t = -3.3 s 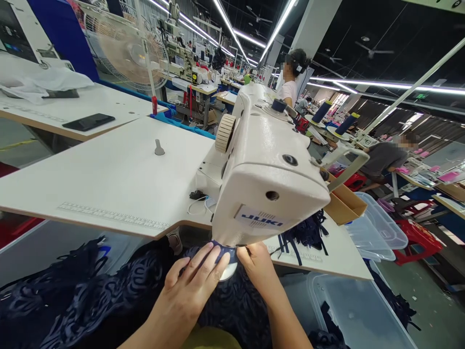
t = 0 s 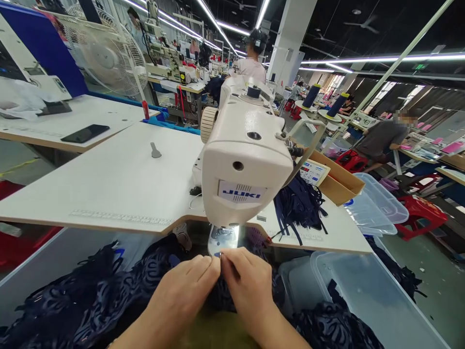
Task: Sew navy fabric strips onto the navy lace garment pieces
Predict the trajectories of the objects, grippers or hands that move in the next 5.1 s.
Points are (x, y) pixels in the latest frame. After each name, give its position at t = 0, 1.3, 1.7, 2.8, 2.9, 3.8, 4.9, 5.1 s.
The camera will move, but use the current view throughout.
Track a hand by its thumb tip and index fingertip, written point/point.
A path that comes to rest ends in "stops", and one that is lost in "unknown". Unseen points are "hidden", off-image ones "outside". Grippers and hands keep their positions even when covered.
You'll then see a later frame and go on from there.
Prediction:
navy lace bra piece with strap: (222, 281) (226, 282) (229, 269) (221, 290) (222, 289) (226, 288) (230, 284) (229, 282)
right hand: (226, 260)/(219, 260) (241, 268)/(232, 253) (224, 284)/(227, 290) (229, 281)/(225, 299) (228, 282)/(220, 296) (233, 267)/(229, 278) (236, 280)/(235, 287) (238, 275)/(241, 275)

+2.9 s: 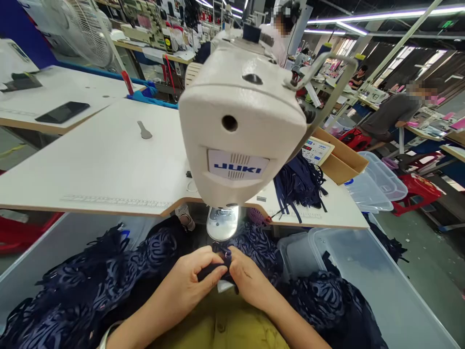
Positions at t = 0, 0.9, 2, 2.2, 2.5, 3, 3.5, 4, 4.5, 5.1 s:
navy lace bra piece with strap: (222, 266) (226, 264) (230, 261) (229, 259) (221, 260) (225, 238) (228, 243) (232, 248) (236, 249) (236, 249)
left hand: (224, 268)/(222, 274) (229, 262)/(229, 266) (224, 267)/(231, 261) (229, 264)/(224, 271) (208, 240)/(186, 257) (206, 228)/(215, 219) (220, 241)/(234, 228) (226, 244)/(232, 225) (226, 237)/(234, 224) (227, 234)/(234, 221)
right hand: (228, 260)/(220, 272) (233, 246)/(229, 255) (236, 257)/(235, 264) (238, 252)/(241, 252) (251, 231)/(252, 229) (231, 218)/(235, 213) (236, 212)/(235, 212) (236, 207)/(236, 207) (234, 203)/(228, 202) (233, 201)/(230, 201)

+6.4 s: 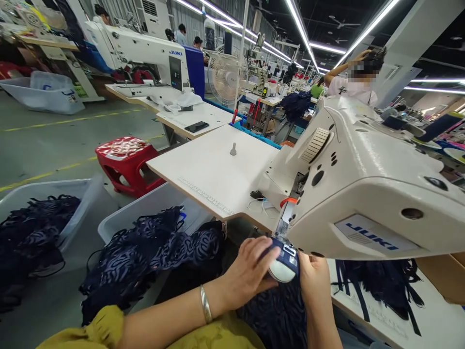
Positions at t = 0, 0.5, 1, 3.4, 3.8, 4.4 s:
navy lace bra piece with strap: (272, 296) (256, 284) (179, 249) (176, 230) stops
navy lace bra piece: hidden hidden (256, 298) (270, 300) (261, 287) (279, 299)
left hand: (273, 280)/(278, 251) (238, 259)/(238, 249) (178, 264)/(177, 254) (265, 278)/(265, 276) unknown

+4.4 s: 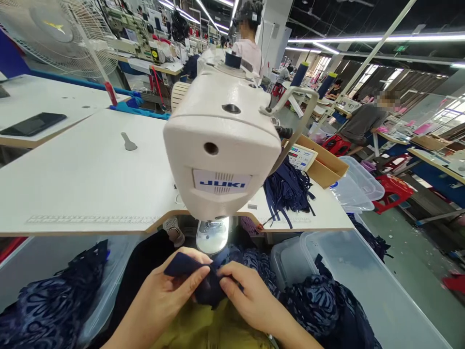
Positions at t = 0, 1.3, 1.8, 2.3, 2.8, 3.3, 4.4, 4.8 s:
navy lace bra piece: (214, 276) (229, 263) (229, 262) (228, 264) (226, 265) (228, 267) (226, 268) (223, 265)
left hand: (208, 270)/(206, 267) (210, 253)/(216, 233) (210, 250)/(217, 230) (212, 251)/(215, 229) (208, 251)/(212, 230) (212, 252)/(216, 233) (198, 257)/(219, 242) (197, 254)/(216, 238)
right hand: (221, 286)/(213, 283) (228, 223)/(225, 232) (228, 221)/(228, 233) (227, 221)/(222, 230) (229, 221)/(223, 228) (238, 239)/(238, 245) (230, 221)/(230, 221) (230, 220)/(229, 223)

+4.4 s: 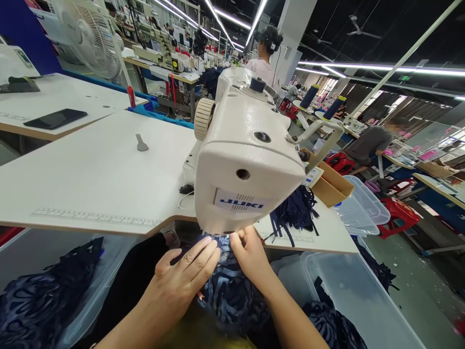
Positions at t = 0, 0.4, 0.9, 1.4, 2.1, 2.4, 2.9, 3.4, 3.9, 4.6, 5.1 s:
navy lace bra piece: (227, 286) (224, 282) (224, 281) (231, 272) (221, 288) (230, 283) (223, 289) (226, 285) (227, 282) (233, 282) (234, 284)
narrow navy fabric strap: hidden hidden hidden hidden (277, 221) (276, 219) (241, 230) (242, 231) (240, 234) (236, 235) (232, 236)
left hand: (199, 270)/(221, 256) (198, 266)/(219, 251) (195, 267)/(217, 244) (202, 267)/(221, 243) (198, 280)/(213, 269) (223, 291)/(222, 249) (198, 280)/(216, 267) (204, 280)/(227, 269) (202, 278)/(227, 266) (214, 270)/(230, 252) (224, 262)/(229, 244)
right hand: (233, 234)/(234, 234) (234, 233)/(233, 236) (231, 232)/(230, 232) (274, 213)/(272, 210) (280, 213)/(280, 220) (285, 207)/(279, 211) (238, 229)/(241, 230) (231, 233)/(234, 230) (230, 233)/(234, 233) unknown

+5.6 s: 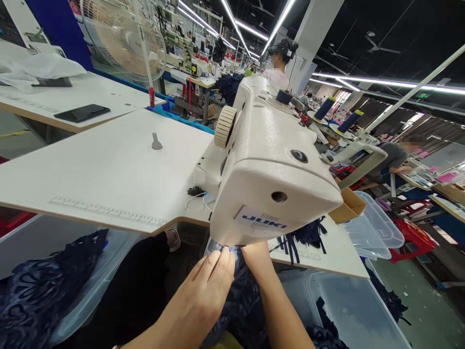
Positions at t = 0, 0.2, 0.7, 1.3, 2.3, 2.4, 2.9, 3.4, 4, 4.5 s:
navy lace bra piece: (240, 299) (240, 298) (237, 297) (240, 299) (238, 297) (236, 297) (239, 283) (239, 301) (220, 312) (222, 315)
left hand: (230, 273)/(235, 255) (230, 273)/(234, 257) (228, 276)/(230, 256) (226, 276)/(234, 258) (231, 273)/(234, 252) (228, 272)/(231, 252) (217, 280)/(225, 258) (227, 290)/(230, 265) (215, 280)/(214, 282) (213, 289)/(222, 287)
right hand: (236, 228)/(229, 216) (235, 230)/(227, 217) (233, 234)/(226, 228) (236, 232)/(227, 228) (239, 229)/(229, 216) (238, 227)/(229, 214) (237, 226)/(233, 229) (241, 231)/(240, 235) (234, 322)/(231, 328) (241, 322)/(236, 322)

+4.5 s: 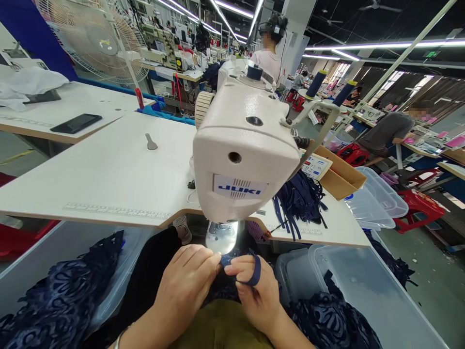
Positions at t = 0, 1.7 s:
narrow navy fabric strap: (254, 269) (324, 249)
right hand: (241, 285)/(235, 284) (383, 233)/(372, 234)

